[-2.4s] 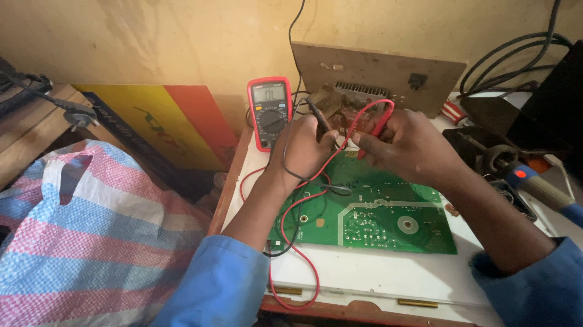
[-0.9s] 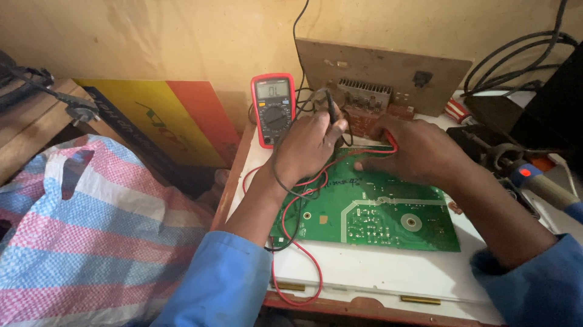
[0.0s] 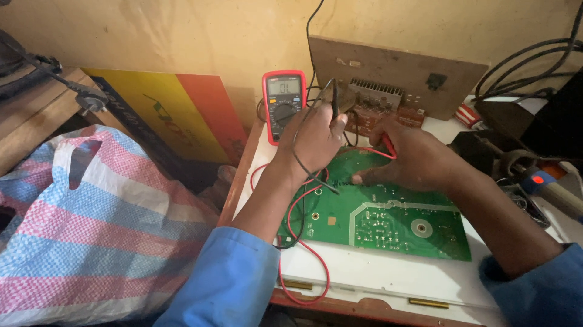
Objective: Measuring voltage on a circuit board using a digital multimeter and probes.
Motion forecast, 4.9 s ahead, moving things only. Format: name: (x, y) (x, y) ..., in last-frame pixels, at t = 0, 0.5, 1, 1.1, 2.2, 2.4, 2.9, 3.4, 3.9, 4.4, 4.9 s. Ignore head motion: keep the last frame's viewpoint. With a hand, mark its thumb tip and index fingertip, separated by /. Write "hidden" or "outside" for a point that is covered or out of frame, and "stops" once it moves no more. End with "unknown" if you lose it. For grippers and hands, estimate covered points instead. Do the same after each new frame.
green circuit board: (375, 204) (382, 193) (401, 146) (401, 143) (376, 195) (383, 193) (389, 205) (391, 205) (387, 203) (388, 194) (388, 194)
red multimeter probe: (387, 144) (412, 125) (466, 89) (466, 90) (402, 207) (399, 208) (386, 178) (381, 167) (365, 171) (339, 185) (339, 180)
black multimeter probe: (334, 104) (288, 69) (262, 68) (263, 67) (273, 77) (294, 75) (328, 81) (337, 139) (333, 106) (338, 89) (345, 94)
left hand: (347, 109)/(334, 120) (299, 78)/(300, 74) (276, 72)/(287, 86) (276, 72)/(288, 85) (286, 69)/(299, 87) (310, 76)/(318, 100) (337, 83)/(341, 122) (336, 149)/(331, 159) (350, 113)/(336, 132) (358, 95)/(355, 121) (362, 101)/(357, 128)
right hand: (359, 179)/(373, 143) (367, 157)/(397, 131) (388, 127)/(452, 94) (388, 127)/(451, 95) (399, 245)/(402, 212) (397, 241)/(393, 211) (352, 194)/(387, 191) (360, 166)/(369, 166) (336, 180)/(356, 180) (307, 191)/(303, 195) (298, 191)/(296, 205)

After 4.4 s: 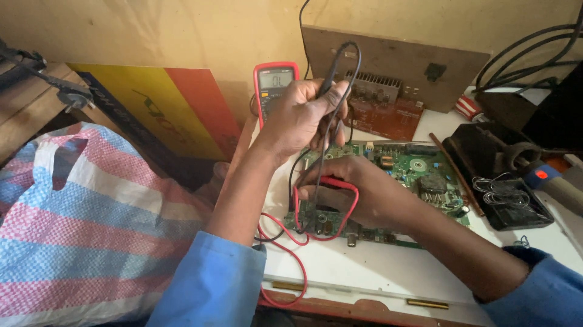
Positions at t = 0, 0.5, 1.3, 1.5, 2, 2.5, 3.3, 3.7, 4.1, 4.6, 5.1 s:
green circuit board: (387, 193) (387, 193) (387, 193) (387, 193) (387, 193) (382, 186) (380, 183) (377, 181) (379, 185) stops
red multimeter probe: (332, 183) (331, 177) (329, 175) (332, 172) (339, 198) (344, 198) (338, 204) (330, 230) (323, 251) (315, 246) (308, 247)
black multimeter probe: (328, 82) (336, 87) (313, 79) (310, 87) (316, 99) (310, 105) (308, 116) (319, 120) (318, 121) (316, 119) (320, 120)
left hand: (349, 87)/(347, 115) (354, 94)/(350, 122) (341, 75)/(347, 102) (340, 77)/(351, 105) (335, 92)/(324, 129) (328, 106)/(314, 143) (320, 121)/(294, 156) (327, 130)/(312, 139) (326, 132)/(311, 149) (325, 128)/(314, 151) (329, 132)/(318, 145)
right hand: (298, 190)/(294, 194) (288, 190)/(286, 205) (292, 165)/(285, 189) (293, 170)/(280, 180) (320, 246)/(322, 205) (331, 221)/(331, 208) (324, 216)/(318, 200) (304, 218)/(299, 223) (301, 236)/(300, 231) (306, 229)/(299, 226) (319, 232)/(279, 206)

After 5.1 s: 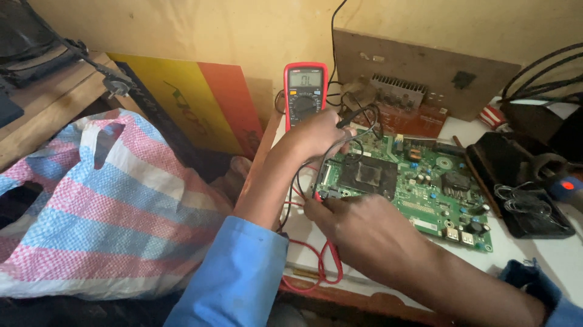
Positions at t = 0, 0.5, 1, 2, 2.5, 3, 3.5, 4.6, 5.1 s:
green circuit board: (401, 187) (397, 185) (401, 184) (406, 190) (403, 188) (401, 201) (399, 200) (404, 194) (404, 194)
red multimeter probe: (330, 240) (332, 235) (395, 189) (469, 112) (426, 137) (403, 144) (397, 143) (411, 105) (409, 112)
black multimeter probe: (347, 120) (343, 122) (344, 121) (338, 96) (358, 112) (352, 111) (347, 108) (370, 178) (374, 171)
left hand: (355, 132)/(343, 144) (348, 138)/(340, 146) (349, 137)/(337, 148) (363, 73)/(368, 103) (394, 104)/(353, 133) (379, 100)/(358, 133) (373, 109)/(363, 130) (380, 215)/(386, 208) (384, 212)/(383, 211)
right hand: (342, 226)/(305, 199) (325, 231)/(320, 221) (374, 231)/(369, 199) (415, 88)/(417, 106) (414, 137)/(410, 129) (380, 154)/(381, 137) (381, 155)/(384, 140) (401, 113)/(415, 138) (403, 104)/(402, 137)

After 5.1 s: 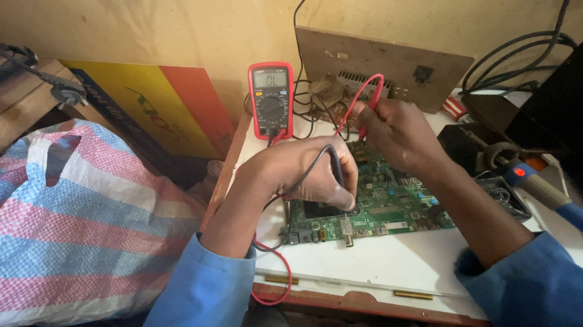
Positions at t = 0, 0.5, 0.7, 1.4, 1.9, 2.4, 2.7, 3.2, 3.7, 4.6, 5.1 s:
red multimeter probe: (371, 109) (368, 109) (368, 109) (368, 114) (367, 114) (371, 108) (369, 112) (368, 111) (369, 109) (367, 111) (381, 97)
black multimeter probe: (337, 171) (342, 171) (346, 177) (322, 160) (336, 144) (352, 160) (358, 170) (374, 180) stops
left hand: (350, 211)/(348, 211) (352, 211)/(349, 214) (361, 215)/(351, 221) (343, 189)/(344, 183) (360, 161)/(359, 162) (374, 176)/(385, 180) (371, 210)/(374, 198) (398, 212)/(393, 210) (395, 217)/(389, 216) (388, 220)/(386, 218) (395, 215)/(390, 213)
right hand: (364, 102)/(367, 134) (356, 108)/(366, 137) (358, 108)/(369, 135) (356, 114)/(372, 140) (360, 112)/(368, 137) (355, 114)/(369, 134) (355, 116)/(365, 135) (359, 117)/(369, 134) (359, 118)/(372, 137) (352, 120)/(375, 138) (373, 101)/(377, 127)

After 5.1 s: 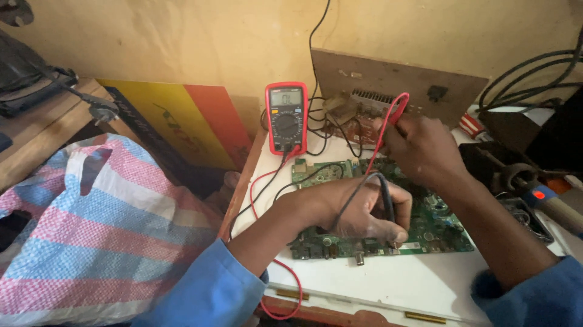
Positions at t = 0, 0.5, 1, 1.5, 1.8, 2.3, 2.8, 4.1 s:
red multimeter probe: (394, 116) (418, 104) (409, 120) (397, 140) (415, 115) (424, 113) (396, 123) (394, 125)
left hand: (407, 236)/(402, 233) (409, 243)/(400, 238) (403, 247)/(396, 237) (411, 245)/(396, 237) (409, 249)/(397, 241) (411, 245)/(399, 243) (407, 246)/(398, 239) (404, 243)/(397, 240)
right hand: (386, 121)/(391, 146) (407, 108)/(409, 141) (401, 126)/(423, 159) (381, 129)/(406, 163) (405, 120)/(421, 157) (412, 115)/(433, 136) (379, 124)/(390, 147) (379, 128)/(398, 152)

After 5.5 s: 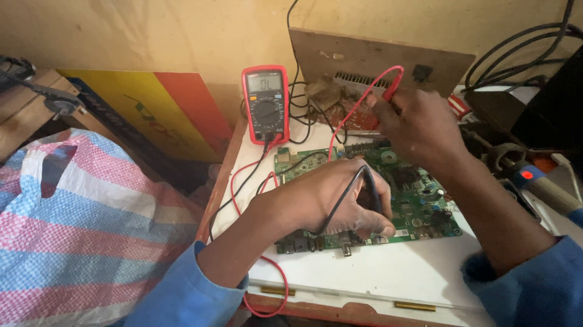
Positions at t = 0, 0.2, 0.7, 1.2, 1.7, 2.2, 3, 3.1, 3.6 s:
red multimeter probe: (388, 94) (379, 106) (380, 106) (375, 110) (374, 105) (362, 115) (360, 114) (358, 114) (353, 116)
black multimeter probe: (373, 193) (373, 192) (373, 193) (371, 192) (372, 192) (372, 193) (384, 176) (389, 177) (384, 176)
left hand: (390, 233)/(382, 232) (389, 233)/(380, 227) (389, 234)/(382, 230) (388, 233)/(380, 230) (390, 233)/(381, 230) (387, 223)/(388, 228) (392, 223)/(390, 223) (393, 224)/(392, 219) (399, 224)/(394, 223)
right hand: (373, 101)/(398, 124) (364, 110)/(383, 135) (367, 109)/(394, 135) (370, 121)/(393, 133) (363, 112)/(384, 141) (350, 127)/(364, 148) (346, 127)/(361, 143) (343, 125)/(361, 141) (339, 127)/(357, 146)

